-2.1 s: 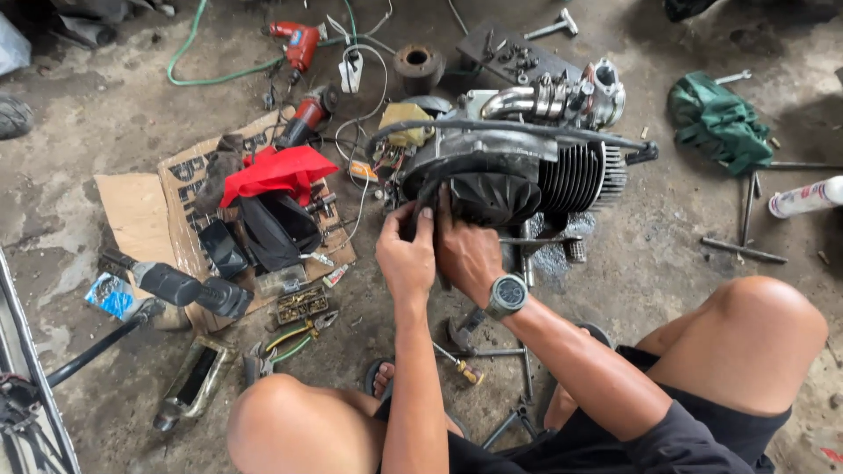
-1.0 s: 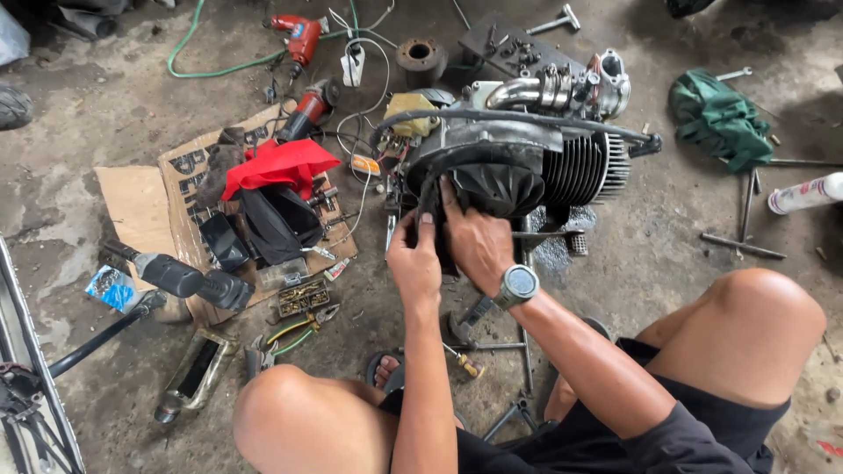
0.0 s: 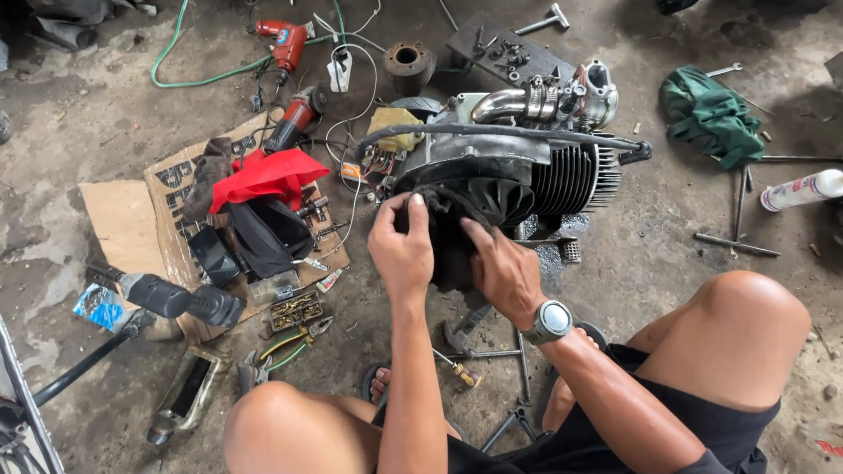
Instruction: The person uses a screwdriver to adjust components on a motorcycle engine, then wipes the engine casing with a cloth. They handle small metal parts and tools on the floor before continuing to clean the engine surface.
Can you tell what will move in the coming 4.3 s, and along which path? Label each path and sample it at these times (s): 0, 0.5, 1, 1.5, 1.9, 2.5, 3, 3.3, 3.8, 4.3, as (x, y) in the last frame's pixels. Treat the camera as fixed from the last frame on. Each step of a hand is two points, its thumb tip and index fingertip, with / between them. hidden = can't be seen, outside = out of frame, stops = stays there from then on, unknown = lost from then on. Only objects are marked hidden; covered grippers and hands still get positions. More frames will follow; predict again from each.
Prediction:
dark cleaning rag: (449, 234) (459, 219) (454, 216) (451, 228) (460, 224) (479, 220) (476, 221) (494, 241) (504, 216) (502, 214)
left hand: (414, 198)/(416, 197) (437, 206)/(435, 212) (442, 219)/(447, 225) (436, 221)/(438, 226) (464, 231)/(456, 236) (482, 229)/(474, 229) (482, 234)/(472, 234) (492, 240)/(483, 242) (498, 202)/(492, 205) (506, 221)/(493, 224)
right hand: (479, 251)/(466, 216) (474, 249)/(470, 207) (463, 241)/(460, 206) (460, 240)/(457, 200) (470, 247)/(468, 212) (487, 247)/(488, 208) (481, 244)/(479, 215) (510, 262)/(520, 216) (504, 251)/(503, 215) (495, 245)/(493, 237)

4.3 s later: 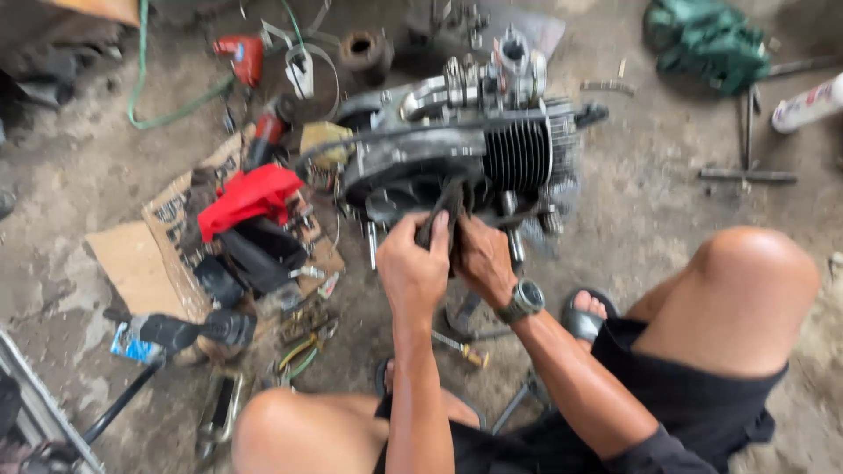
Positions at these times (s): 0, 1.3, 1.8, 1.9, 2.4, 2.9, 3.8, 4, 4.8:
dark cleaning rag: (449, 213) (432, 210) (438, 228) (427, 221) (424, 245) (441, 226) (443, 226) (443, 210) (428, 220)
left hand: (445, 224)/(437, 228) (395, 207)/(398, 216) (393, 205)/(392, 217) (392, 208)/(392, 222) (375, 221)/(382, 236) (418, 224)/(420, 235) (406, 225)/(407, 233) (406, 210)/(404, 221) (396, 207)/(397, 218)
right hand: (453, 243)/(451, 234) (440, 237)/(442, 200) (451, 247)/(450, 208) (445, 245)/(445, 205) (462, 262)/(453, 235) (449, 253)/(442, 220) (449, 254)/(443, 235) (447, 252)/(446, 235) (432, 249)/(432, 203)

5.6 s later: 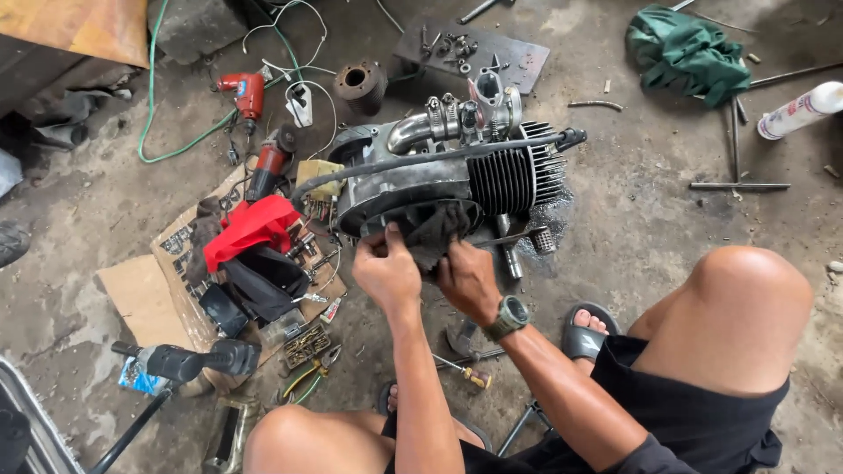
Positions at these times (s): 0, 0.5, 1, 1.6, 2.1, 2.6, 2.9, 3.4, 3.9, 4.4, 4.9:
dark cleaning rag: (432, 233) (412, 230) (437, 244) (450, 258) (451, 239) (419, 239) (421, 260) (439, 259) (436, 255) (444, 238) (447, 254)
left hand: (389, 226)/(392, 237) (375, 226)/(379, 236) (411, 231)/(404, 245) (420, 230)/(415, 237) (418, 224)/(418, 229) (393, 224)/(391, 231) (384, 231)/(393, 248) (421, 214)/(405, 228) (406, 208)/(403, 208) (441, 207)/(431, 213) (438, 253)/(430, 260)
right hand: (443, 257)/(445, 254) (429, 254)/(427, 238) (450, 262)/(446, 244) (458, 294)/(462, 256) (447, 267)/(443, 245) (421, 262)/(426, 216) (453, 276)/(444, 235) (460, 269)/(450, 227) (466, 267)/(457, 232) (442, 264)/(441, 239) (453, 270)/(440, 240)

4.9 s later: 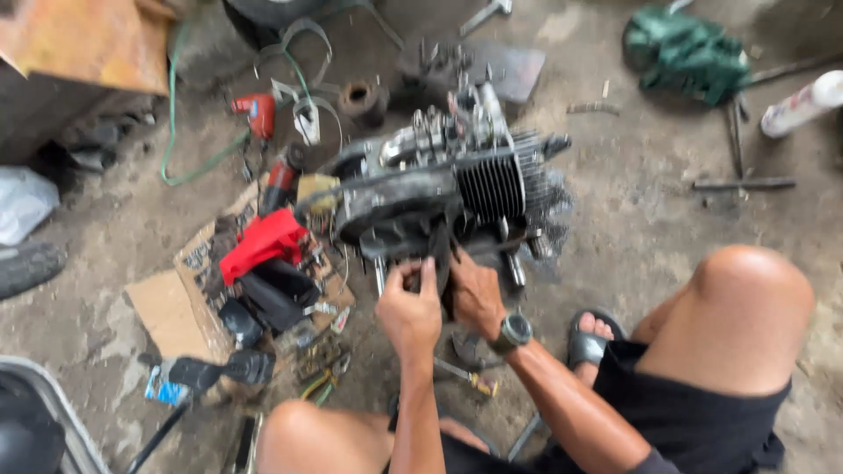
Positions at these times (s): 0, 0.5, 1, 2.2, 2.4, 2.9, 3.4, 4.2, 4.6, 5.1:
dark cleaning rag: (440, 257) (435, 249) (452, 257) (434, 237) (412, 240) (430, 268) (414, 260) (424, 254) (432, 244) (431, 258)
left hand: (429, 256)/(422, 263) (407, 244)/(402, 252) (425, 249)/(420, 260) (393, 227)/(394, 236) (371, 239)/(373, 246) (389, 255)/(403, 272) (383, 254)/(393, 266) (390, 256)/(397, 268) (405, 251)/(414, 263) (401, 251)/(410, 263)
right hand: (447, 273)/(435, 245) (444, 280)/(432, 244) (468, 279)/(456, 242) (441, 263)/(442, 275) (416, 268)/(418, 266) (443, 282)/(436, 254) (423, 271)/(412, 246) (438, 273)/(426, 243) (445, 258)/(436, 246) (445, 267)/(435, 235)

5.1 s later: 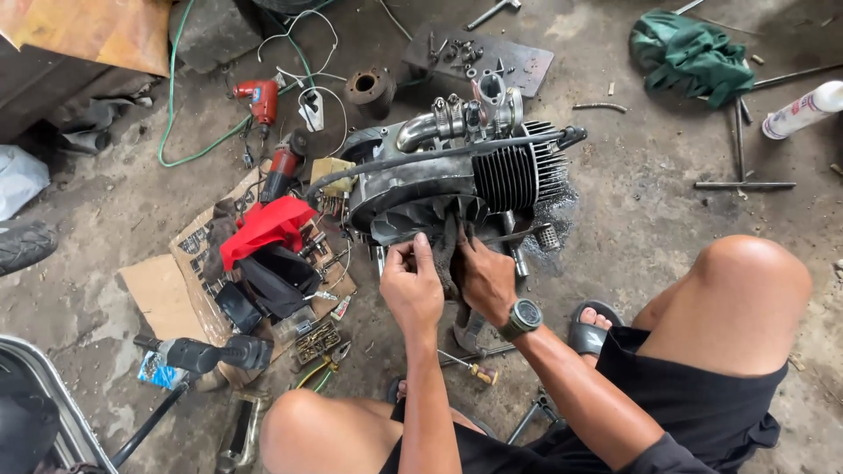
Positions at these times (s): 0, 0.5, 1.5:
dark cleaning rag: (447, 246) (444, 234) (464, 250)
left hand: (418, 237)/(426, 250) (424, 235)/(427, 248) (440, 235)/(442, 246)

